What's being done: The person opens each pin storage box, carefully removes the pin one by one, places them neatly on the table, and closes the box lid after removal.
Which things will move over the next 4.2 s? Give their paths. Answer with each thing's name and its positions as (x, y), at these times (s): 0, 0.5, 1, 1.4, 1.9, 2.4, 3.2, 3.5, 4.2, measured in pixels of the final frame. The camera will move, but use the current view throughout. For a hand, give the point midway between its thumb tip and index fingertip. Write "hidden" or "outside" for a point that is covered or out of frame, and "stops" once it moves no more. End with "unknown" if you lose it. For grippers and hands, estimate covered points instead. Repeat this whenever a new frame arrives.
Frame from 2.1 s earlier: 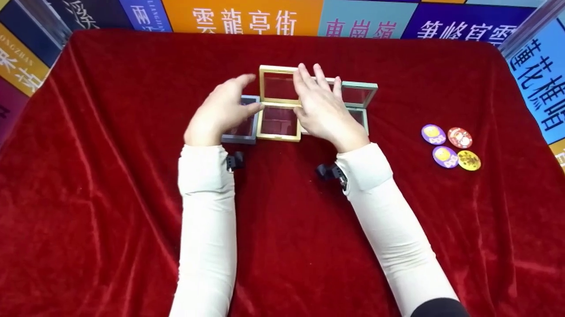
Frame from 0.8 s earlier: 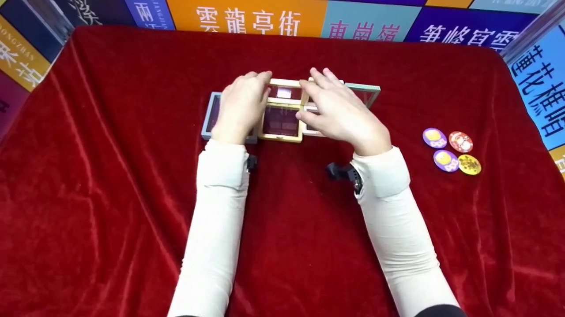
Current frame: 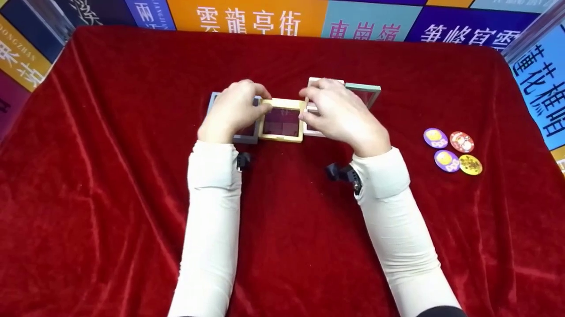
left hand: (275, 101) (273, 124) (270, 129) stops
right hand: (307, 102) (302, 113) (297, 127) (297, 131) (296, 133) (324, 87) (336, 93) (334, 117) (332, 129)

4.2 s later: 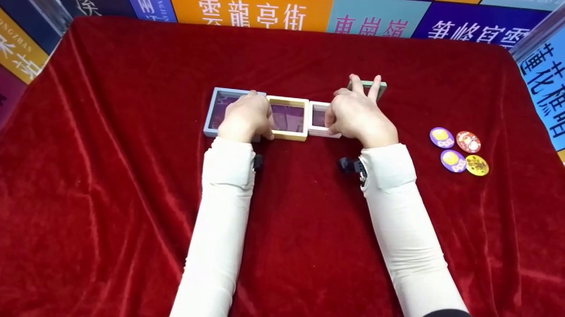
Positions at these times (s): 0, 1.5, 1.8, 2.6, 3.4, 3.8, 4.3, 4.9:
green display box: (362, 109) (362, 109) (362, 109) (363, 117) (365, 131) (363, 119) stops
right hand: (337, 127) (334, 121) (363, 77) (376, 88) (377, 119) (374, 128) (370, 129) (370, 131)

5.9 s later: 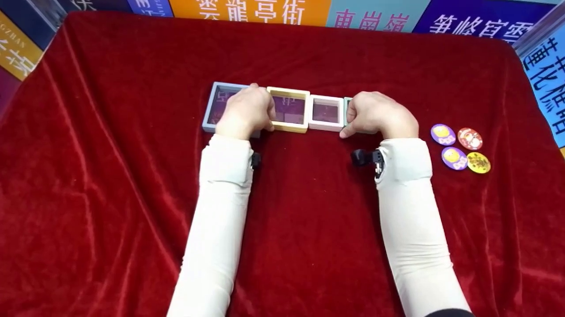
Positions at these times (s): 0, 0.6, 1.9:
blue display box: (233, 107) (237, 98) (237, 96)
yellow display box: (287, 109) (288, 98) (287, 96)
pale pink display box: (326, 113) (326, 101) (326, 98)
green display box: (359, 114) (359, 102) (358, 100)
left hand: (277, 122) (287, 113) (288, 111)
right hand: (356, 128) (355, 114) (355, 113)

